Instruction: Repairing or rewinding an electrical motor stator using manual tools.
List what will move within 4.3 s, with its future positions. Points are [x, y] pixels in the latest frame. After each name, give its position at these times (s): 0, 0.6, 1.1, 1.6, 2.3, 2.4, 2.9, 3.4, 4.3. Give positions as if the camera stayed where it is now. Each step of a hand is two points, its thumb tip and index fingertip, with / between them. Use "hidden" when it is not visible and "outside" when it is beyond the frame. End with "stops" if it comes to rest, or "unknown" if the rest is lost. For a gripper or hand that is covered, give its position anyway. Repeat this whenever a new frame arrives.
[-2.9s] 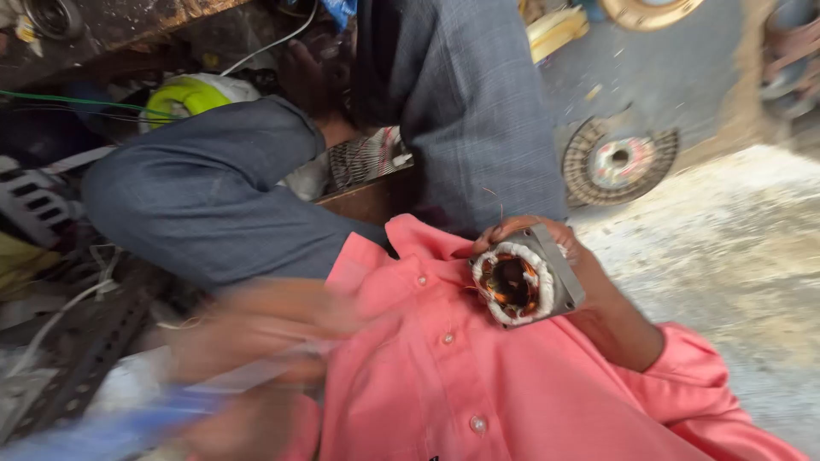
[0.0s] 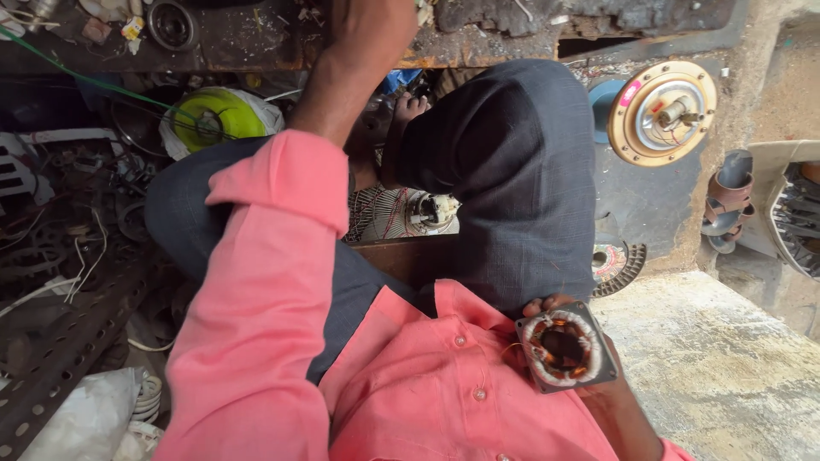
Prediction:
motor stator with copper windings: [565, 347] [532, 368] [539, 366] [527, 363] [522, 369] [518, 371] [503, 365] [520, 361] [520, 361]
orange-handled scissors: hidden hidden hidden [437, 175] [467, 207] [465, 200] [492, 244] [459, 244] [440, 223]
small yellowish insulation strip: hidden hidden hidden hidden [464, 177] [460, 172] [495, 217] [458, 209] [418, 168]
right hand: [557, 366]/[556, 335] [525, 364]/[528, 328] [554, 373]/[525, 321] [551, 377]/[525, 319] [539, 370]/[512, 324] [540, 373]/[507, 328] [528, 378]/[490, 329] [468, 264]/[456, 235] [447, 268]/[429, 198]

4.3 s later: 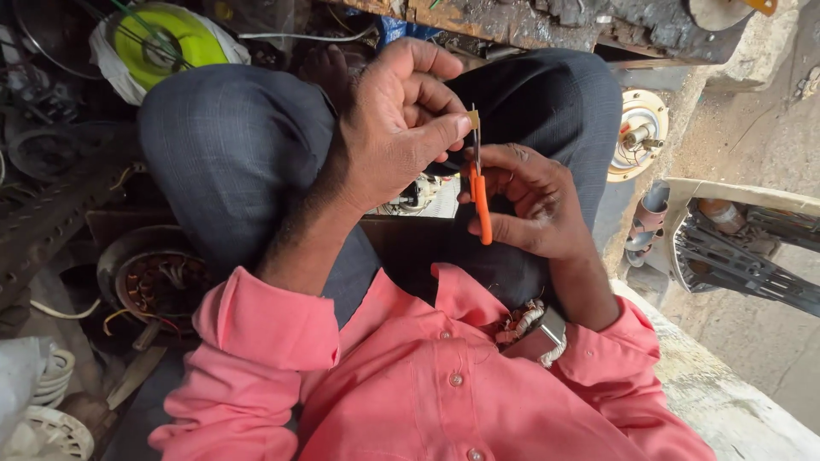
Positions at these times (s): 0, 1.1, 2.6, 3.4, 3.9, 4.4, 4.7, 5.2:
orange-handled scissors: [478, 183] [489, 171] [477, 156] [473, 164] [492, 125] hidden hidden hidden
small yellowish insulation strip: [471, 120] [454, 121] [472, 101] [466, 110] [464, 99] [440, 97] [456, 99] [479, 102]
left hand: [464, 120]/[454, 68] [454, 101]/[449, 61] [463, 101]/[455, 81] [454, 92]/[449, 77] [449, 86]/[443, 71] [427, 94]/[420, 66] [469, 137]/[482, 99] [468, 117]/[470, 91]
right hand: [476, 230]/[471, 157] [482, 222]/[484, 145] [475, 199]/[473, 137] [464, 203]/[465, 134] [478, 160]/[489, 102] unknown

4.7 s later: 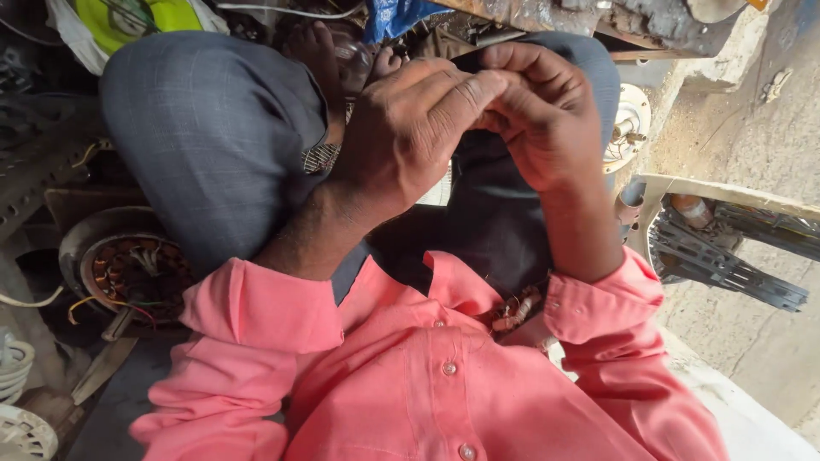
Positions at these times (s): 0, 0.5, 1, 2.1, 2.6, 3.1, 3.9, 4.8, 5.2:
motor stator with copper windings: [523, 318] [523, 318] [523, 318] [543, 301] [537, 304] [595, 364] [554, 352] [535, 349] [545, 339]
small yellowish insulation strip: [463, 75] [486, 81] [479, 85] hidden hidden [454, 414] hidden hidden [508, 354]
left hand: [475, 117]/[494, 74] [473, 97]/[478, 67] [476, 87]/[474, 63] [305, 277]/[297, 259] unknown
right hand: [503, 80]/[490, 62] [487, 99]/[495, 68] [485, 94]/[492, 81] [552, 322]/[559, 270] [540, 300]/[544, 262] [553, 384]/[556, 308] [532, 375]/[509, 315] [535, 359]/[494, 326] [540, 340]/[507, 310]

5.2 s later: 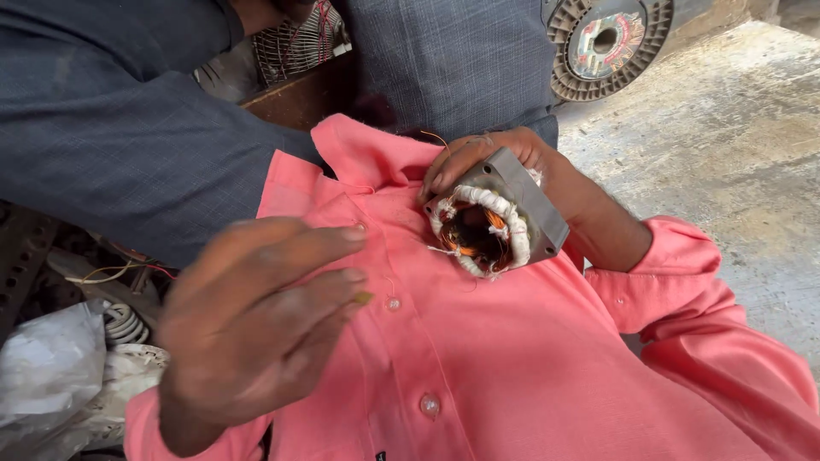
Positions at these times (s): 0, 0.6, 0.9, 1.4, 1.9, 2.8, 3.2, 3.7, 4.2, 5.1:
motor stator with copper windings: [495, 218] [511, 218] [498, 211] [501, 197] [508, 186] [505, 182] [500, 183] [506, 182] [508, 176] [500, 180]
small yellowish insulation strip: [361, 298] [437, 247] [469, 226] [399, 230] [482, 161] [483, 171] [488, 167] [496, 160] hidden hidden
left hand: [367, 298]/[358, 277] [439, 291]/[433, 280] [441, 291]/[436, 273] [397, 242]/[400, 208] [448, 200]/[461, 154] [460, 210]/[455, 192] [451, 223]/[454, 209] [475, 204]/[483, 162] [466, 202]/[460, 191] [454, 197]/[446, 192]
right hand: [490, 220]/[448, 191] [504, 234]/[454, 191] [516, 239]/[456, 193] [508, 203]/[451, 166] [512, 168]/[457, 160] [508, 201]/[456, 146] [499, 214]/[451, 145] [503, 211]/[460, 147] [507, 204]/[460, 138] [497, 209]/[453, 142]

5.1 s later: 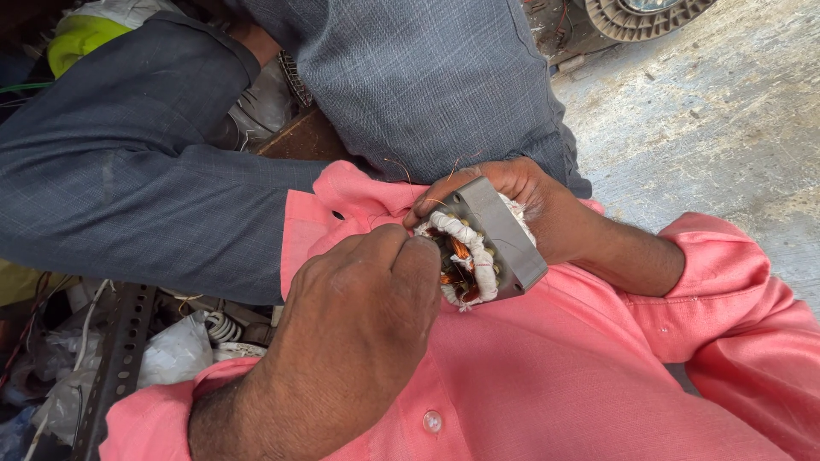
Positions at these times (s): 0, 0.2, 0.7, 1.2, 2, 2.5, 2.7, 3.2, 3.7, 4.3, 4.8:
left hand: [422, 283]/[409, 285] [416, 286]/[412, 282] [435, 291]/[429, 291] [349, 306]/[338, 265] [423, 300]/[436, 255] [433, 296]/[437, 265] [441, 298]/[445, 267] [431, 294]/[436, 264] [442, 294]/[441, 272] [440, 292]/[438, 275] [439, 305]/[444, 277]
right hand: [477, 278]/[427, 209] [475, 275]/[425, 210] [470, 272]/[423, 211] [479, 268]/[432, 213] [479, 259]/[433, 207] [487, 271]/[433, 213] [481, 269]/[432, 214] stops

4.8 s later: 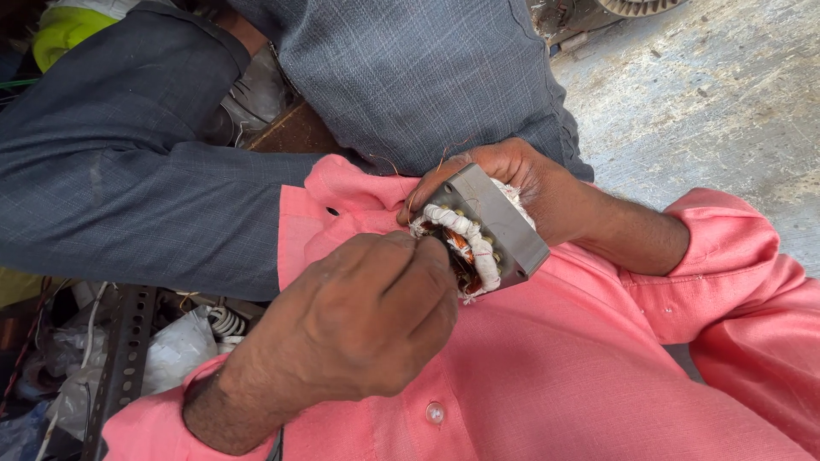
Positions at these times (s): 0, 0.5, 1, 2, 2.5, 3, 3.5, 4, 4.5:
motor stator with copper windings: [478, 233] [482, 239] [461, 261] [440, 279] [465, 256] [459, 252] [457, 249] [452, 250] [449, 268]
left hand: [433, 305]/[436, 276] [367, 294]/[367, 264] [407, 301]/[392, 293] [369, 314]/[361, 313] [366, 327]/[354, 331] [360, 335]/[357, 316] [373, 308]/[367, 299] [372, 307]/[365, 297] [372, 325]/[373, 309]
right hand: [475, 264]/[419, 209] [483, 260]/[426, 211] [464, 298]/[407, 224] [431, 301]/[386, 236] [456, 275]/[415, 215] [458, 280]/[409, 208] [460, 263]/[411, 208] [449, 272]/[407, 209] [456, 281]/[404, 229]

